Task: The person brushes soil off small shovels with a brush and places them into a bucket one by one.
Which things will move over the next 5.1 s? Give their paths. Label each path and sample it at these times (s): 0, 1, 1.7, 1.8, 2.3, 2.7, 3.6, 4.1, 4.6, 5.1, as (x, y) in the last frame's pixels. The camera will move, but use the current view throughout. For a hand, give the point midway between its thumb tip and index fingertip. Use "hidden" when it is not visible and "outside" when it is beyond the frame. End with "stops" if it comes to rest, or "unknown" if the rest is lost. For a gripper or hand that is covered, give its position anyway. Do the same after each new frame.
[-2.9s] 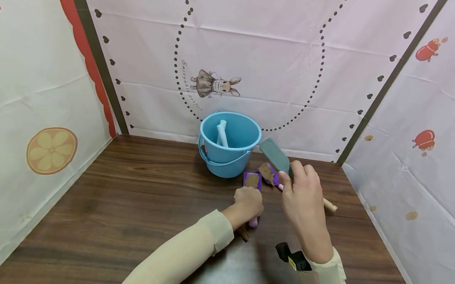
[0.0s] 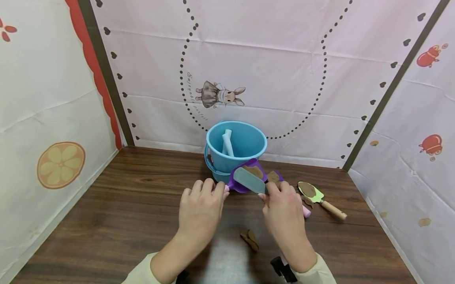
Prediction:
gray-green brush: (254, 182) (271, 174) (257, 181) (261, 178) (246, 186) (277, 170) (251, 182) (272, 173) (271, 173) (274, 170)
brown clump of soil: (253, 171) (250, 176) (251, 167) (251, 168) (252, 170) (253, 171) (260, 232) (264, 275) stops
right hand: (254, 193) (269, 183) (255, 191) (259, 187) (248, 196) (272, 182) (252, 195) (267, 186) (268, 185) (272, 182)

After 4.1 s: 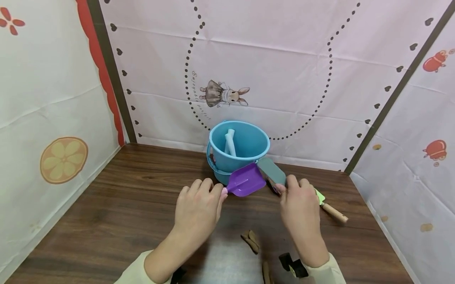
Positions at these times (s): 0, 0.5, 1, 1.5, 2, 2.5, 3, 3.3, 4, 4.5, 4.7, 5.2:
gray-green brush: (274, 174) (274, 173) (277, 171) (274, 172) (265, 177) (254, 181) (251, 189) (268, 179) (269, 178) (249, 192) (265, 181) (244, 196)
purple shovel with pink handle: (232, 188) (231, 187) (231, 186) (230, 179) (233, 188) (237, 194) (237, 197) (238, 197) (238, 197) (236, 199) (238, 198) (236, 202)
left hand: (215, 190) (214, 189) (214, 188) (219, 188) (222, 191) (226, 197) stops
right hand: (270, 187) (270, 186) (275, 183) (271, 184) (261, 190) (254, 192) (252, 200) (266, 190) (266, 190) (252, 201) (262, 194) (248, 205)

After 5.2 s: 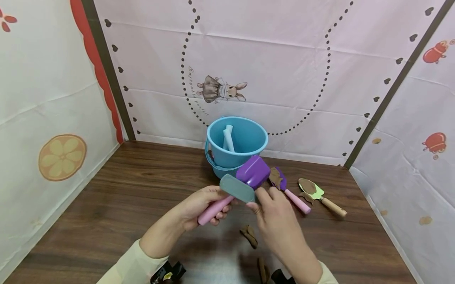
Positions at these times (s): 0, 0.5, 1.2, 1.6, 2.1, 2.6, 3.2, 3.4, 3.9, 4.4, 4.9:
gray-green brush: (242, 191) (281, 167) (282, 166) (284, 166) (287, 165) (287, 165) (288, 165) (288, 165) (287, 165) (290, 165) (293, 164)
purple shovel with pink handle: (233, 197) (238, 195) (238, 195) (238, 194) (229, 166) (235, 141) (231, 146) (230, 146) (230, 147) (231, 148) (227, 142)
left hand: (225, 195) (226, 198) (226, 198) (225, 198) (217, 173) (215, 138) (217, 139) (221, 140) (225, 139) (228, 140) (224, 161)
right hand: (245, 200) (277, 178) (279, 178) (279, 177) (282, 176) (282, 176) (283, 176) (283, 176) (282, 177) (285, 176) (288, 175)

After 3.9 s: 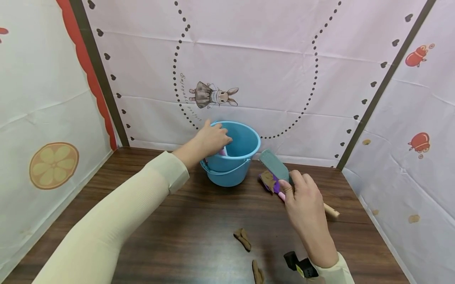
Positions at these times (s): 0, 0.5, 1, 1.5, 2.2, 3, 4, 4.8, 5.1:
gray-green brush: (277, 168) (280, 167) (283, 166) (286, 166) (288, 165) (309, 162) (290, 166) (253, 180) (240, 189)
purple shovel with pink handle: (278, 191) (278, 191) (278, 191) (278, 191) (278, 191) (275, 190) (260, 192) (217, 180) (228, 175)
brown clump of soil: (267, 180) (267, 180) (267, 180) (267, 180) (267, 180) (271, 179) (272, 185) (230, 170) (245, 174)
left hand: (218, 144) (220, 145) (216, 166) (213, 174) (249, 190) (282, 201) (245, 198) (204, 183) (208, 188)
right hand: (273, 180) (276, 179) (278, 178) (282, 179) (283, 177) (303, 173) (286, 178) (252, 193) (241, 201)

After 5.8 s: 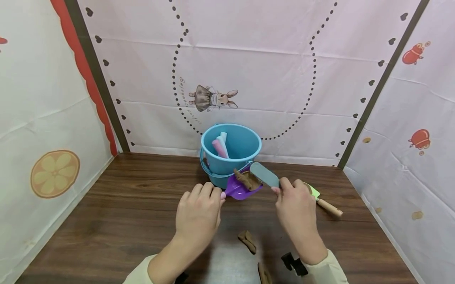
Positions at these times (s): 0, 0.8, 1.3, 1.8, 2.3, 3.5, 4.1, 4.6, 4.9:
gray-green brush: (268, 177) (255, 186) (271, 172) (263, 177) (238, 194) (264, 176) (272, 171) (265, 176) (276, 171)
brown clump of soil: (247, 180) (249, 172) (263, 156) (246, 178) (280, 199) stops
right hand: (265, 188) (254, 196) (267, 185) (262, 188) (243, 203) (261, 189) (268, 186) (264, 189) (274, 184)

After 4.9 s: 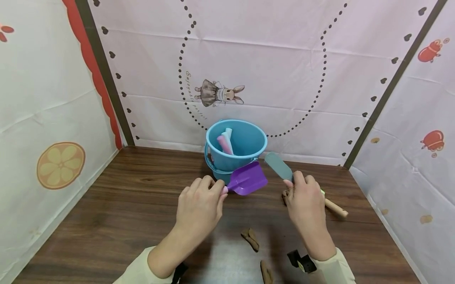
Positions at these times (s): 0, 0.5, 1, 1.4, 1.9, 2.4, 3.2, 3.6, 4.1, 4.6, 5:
gray-green brush: (282, 169) (280, 169) (279, 169) (267, 175) (242, 192) (284, 167) (282, 167) (247, 189) (248, 188) (275, 170) (247, 188)
purple shovel with pink handle: (232, 186) (231, 185) (227, 182) (230, 181) (233, 197) (239, 198) (239, 196) stops
left hand: (216, 188) (215, 188) (211, 185) (219, 189) (225, 193) (229, 201) (228, 200) stops
right hand: (279, 182) (278, 182) (277, 182) (266, 189) (246, 203) (280, 180) (277, 180) (250, 198) (252, 198) (271, 185) (251, 197)

